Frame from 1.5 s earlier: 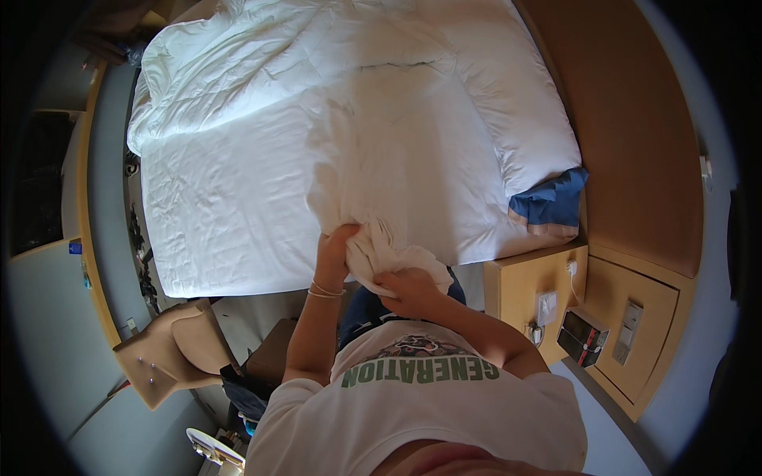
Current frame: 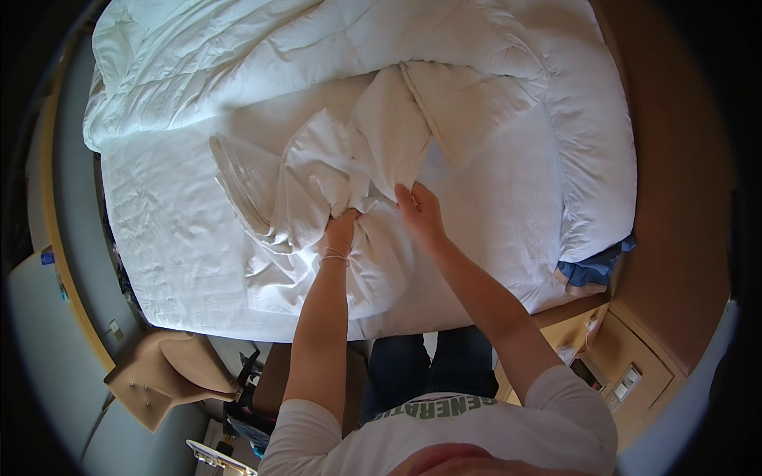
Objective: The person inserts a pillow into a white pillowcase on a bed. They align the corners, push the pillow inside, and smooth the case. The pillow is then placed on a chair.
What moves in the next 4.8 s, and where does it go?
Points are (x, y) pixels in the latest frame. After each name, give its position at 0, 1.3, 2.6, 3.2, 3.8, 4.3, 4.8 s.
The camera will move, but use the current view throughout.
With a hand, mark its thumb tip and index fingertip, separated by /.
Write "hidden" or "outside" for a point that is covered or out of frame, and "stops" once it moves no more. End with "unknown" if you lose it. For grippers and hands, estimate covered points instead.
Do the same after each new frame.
white pillowcase: (391, 133) (565, 442) (632, 404) (587, 397) (562, 410) (579, 365) (569, 352)
crumpled white linen: (312, 220) (291, 199) stops
left hand: (355, 213)/(349, 211) (611, 437)/(610, 424) (598, 360)/(577, 337) (577, 356)/(589, 344) (568, 399)/(586, 382) (570, 351)/(572, 327) (555, 344)/(546, 323)
right hand: (396, 188)/(395, 199) (603, 379)/(632, 363) unknown

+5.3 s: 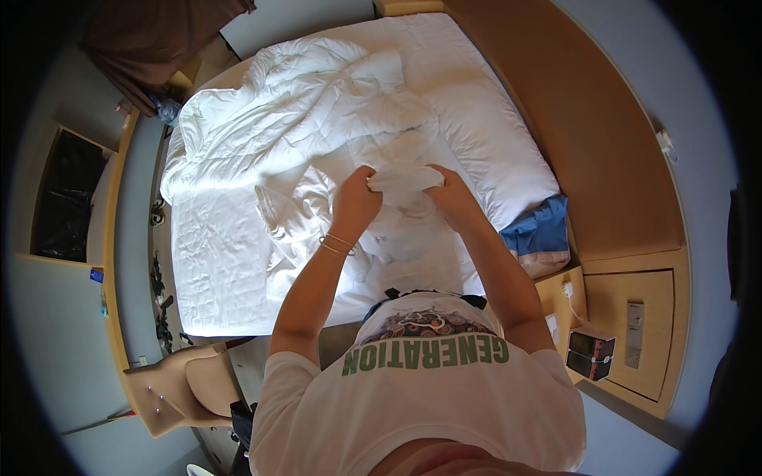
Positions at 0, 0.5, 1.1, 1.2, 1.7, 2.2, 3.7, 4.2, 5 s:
white pillowcase: (405, 200) (405, 200) (404, 200) (413, 203) (450, 220) (455, 179) (382, 100) (346, 158) (360, 251)
white pillow: (494, 143) (494, 143) (494, 143) (494, 143) (494, 143) (494, 143) (379, 232) (367, 258) (365, 348)
left hand: (380, 186)/(379, 177) (384, 179)/(383, 171) (391, 192)/(387, 176) (396, 198)/(394, 183) (440, 207)/(442, 202) (451, 164)/(443, 160) (376, 111)/(372, 96) (359, 184)/(336, 162) (373, 279)/(367, 247)
right hand: (417, 187)/(408, 172) (417, 191)/(412, 178) (415, 212)/(416, 198) (424, 211)/(429, 196) (456, 238)/(467, 229) (492, 206)/(504, 216) (362, 290)/(373, 291) (349, 327)/(362, 325) (372, 281)/(358, 240)

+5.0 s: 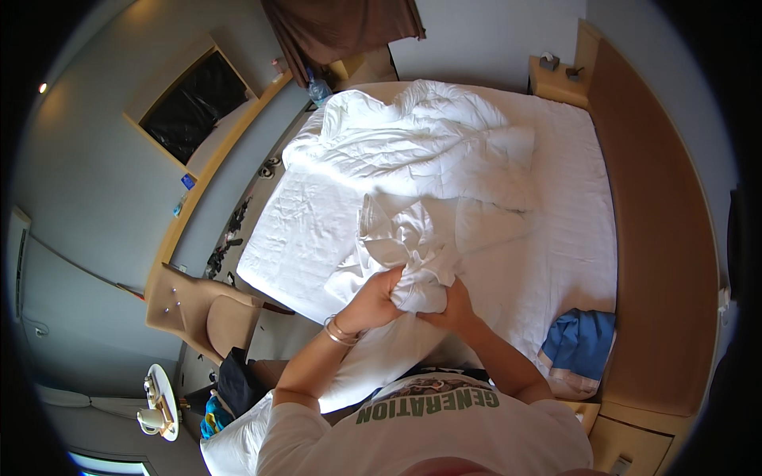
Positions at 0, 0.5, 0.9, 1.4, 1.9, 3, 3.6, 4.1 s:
white pillowcase: (423, 283) (437, 244) (472, 241) (463, 252) (439, 243) (447, 282) (452, 288) (446, 259)
white pillow: (381, 351) (376, 341) (423, 325) (384, 291) (413, 318) (390, 328) (393, 345) (394, 332)
left hand: (420, 308)/(429, 280) (416, 277)/(411, 250) (448, 258)/(455, 232) (447, 289)/(456, 263) (422, 273)/(432, 260) (410, 275)/(414, 267) (427, 301)/(432, 296) (410, 285)/(412, 261)
right hand: (418, 313)/(426, 275) (428, 285)/(438, 267) (457, 295)/(474, 270) (452, 274)/(458, 262) (467, 262)/(475, 246) (465, 288)/(466, 272) (429, 246)/(433, 248) (426, 243)/(418, 237)

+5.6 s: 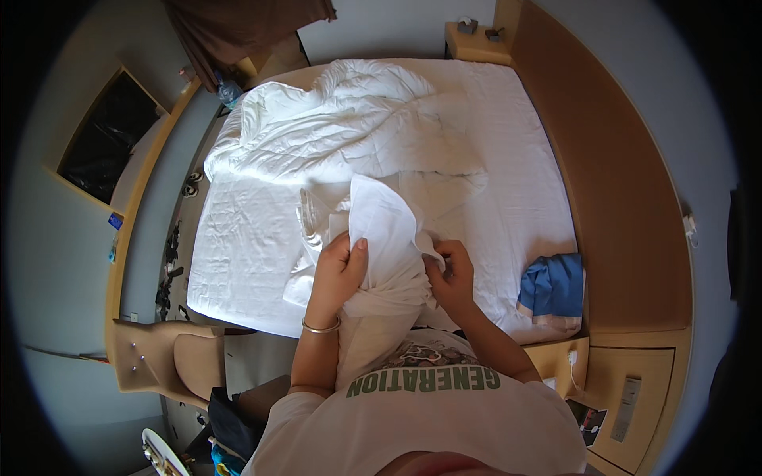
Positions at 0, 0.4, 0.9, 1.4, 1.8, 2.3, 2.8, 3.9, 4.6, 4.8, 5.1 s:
white pillowcase: (387, 244) (401, 283) (402, 250) (407, 246) (409, 247) (409, 237) (396, 248) (385, 270) (406, 258) (405, 265) (411, 264)
white pillow: (375, 333) (364, 344) (371, 335) (370, 331) (376, 327) (368, 332) (381, 326) (373, 338) (385, 332) stops
left hand: (365, 242)/(363, 254) (366, 281)/(354, 291) (377, 250)/(373, 236) (381, 248)/(380, 244) (401, 239)/(401, 234) (368, 255)/(369, 251) (391, 257)/(395, 259) (367, 236)/(377, 225) (399, 241)/(404, 233) (387, 241)/(389, 245) (396, 247)/(388, 246)
right hand: (429, 257)/(432, 245) (431, 292)/(428, 282) (417, 250)/(414, 228) (432, 237)/(435, 227) (421, 252)/(421, 244) (431, 247)/(428, 238) (425, 266)/(428, 253) (408, 231)/(411, 234) (424, 256)/(433, 248) (417, 261)/(431, 264) (427, 272)/(438, 283)

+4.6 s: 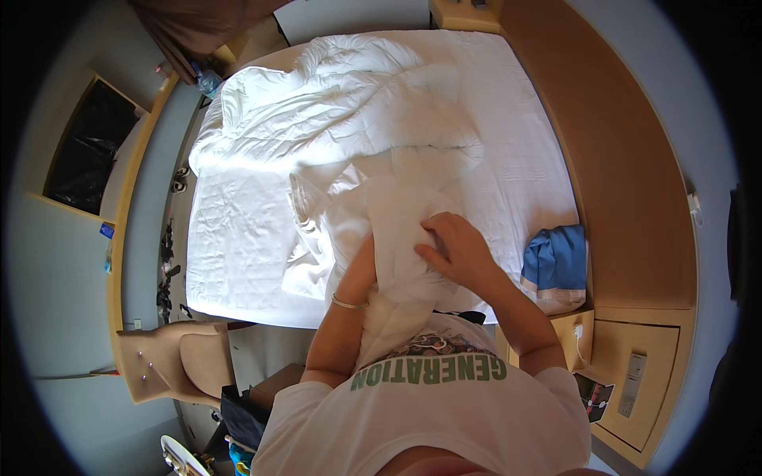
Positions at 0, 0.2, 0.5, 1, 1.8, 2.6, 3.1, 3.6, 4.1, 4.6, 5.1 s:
white pillowcase: (407, 244) (407, 250) (412, 250) (410, 231) (372, 250) (406, 250) (436, 262) (397, 227) (398, 196) (395, 184) (403, 172)
white pillow: (391, 324) (389, 320) (389, 316) (392, 314) (363, 335) (366, 319) (369, 269) (392, 309) (396, 272) (392, 275) (385, 265)
left hand: (398, 226)/(403, 216) (386, 226)/(388, 230) (396, 233)/(387, 232) (423, 240)/(411, 224) (354, 239)/(356, 222) (350, 252)/(356, 225) (364, 300)/(357, 294) (330, 241)/(326, 228) (346, 184)/(334, 186) (346, 232)/(330, 250) (350, 213)/(341, 219)
right hand: (426, 242)/(435, 233) (419, 246)/(434, 249) (430, 257)/(442, 267) (422, 262)/(421, 251) (399, 214)/(401, 216) (437, 203)/(431, 207) (496, 168)/(486, 172) (482, 152)/(477, 158) (396, 317)/(392, 307) (412, 233)/(423, 230) (412, 233)/(418, 228)

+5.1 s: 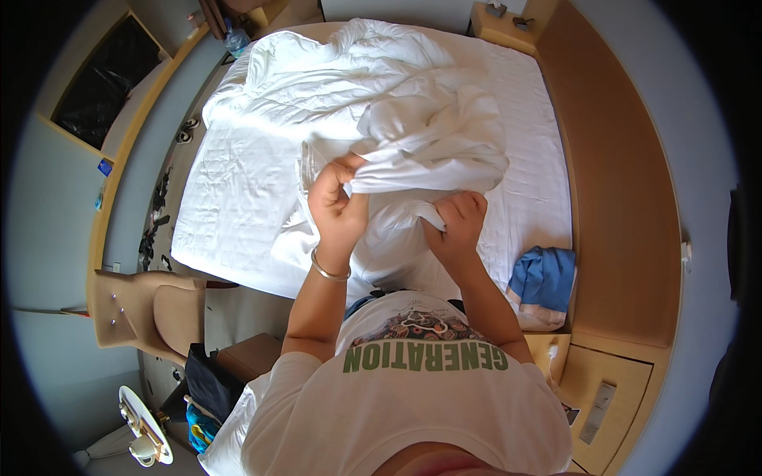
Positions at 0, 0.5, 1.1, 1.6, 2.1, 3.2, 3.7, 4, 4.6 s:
white pillowcase: (429, 152) (421, 157) (426, 155) (420, 167) (414, 172) (425, 169) (421, 188) (427, 183) (421, 181)
white pillow: (393, 238) (389, 240) (417, 254) (411, 257) (432, 220) (421, 260) (413, 265) (402, 266) (425, 236)
left hand: (371, 179)/(362, 182) (357, 168)/(350, 163) (412, 219)/(406, 202) (398, 214)/(387, 200) (388, 195)/(379, 193) (413, 203)/(402, 198) (398, 238)/(398, 189) (378, 228)/(385, 205) (387, 201)/(390, 180)
right hand: (423, 214)/(430, 209) (420, 209)/(430, 207) (432, 196)/(437, 185) (417, 208)/(426, 196) (392, 254)/(399, 247) (443, 208)/(440, 182) (441, 209)/(444, 199) (419, 226)/(427, 217) (384, 276)/(396, 276)

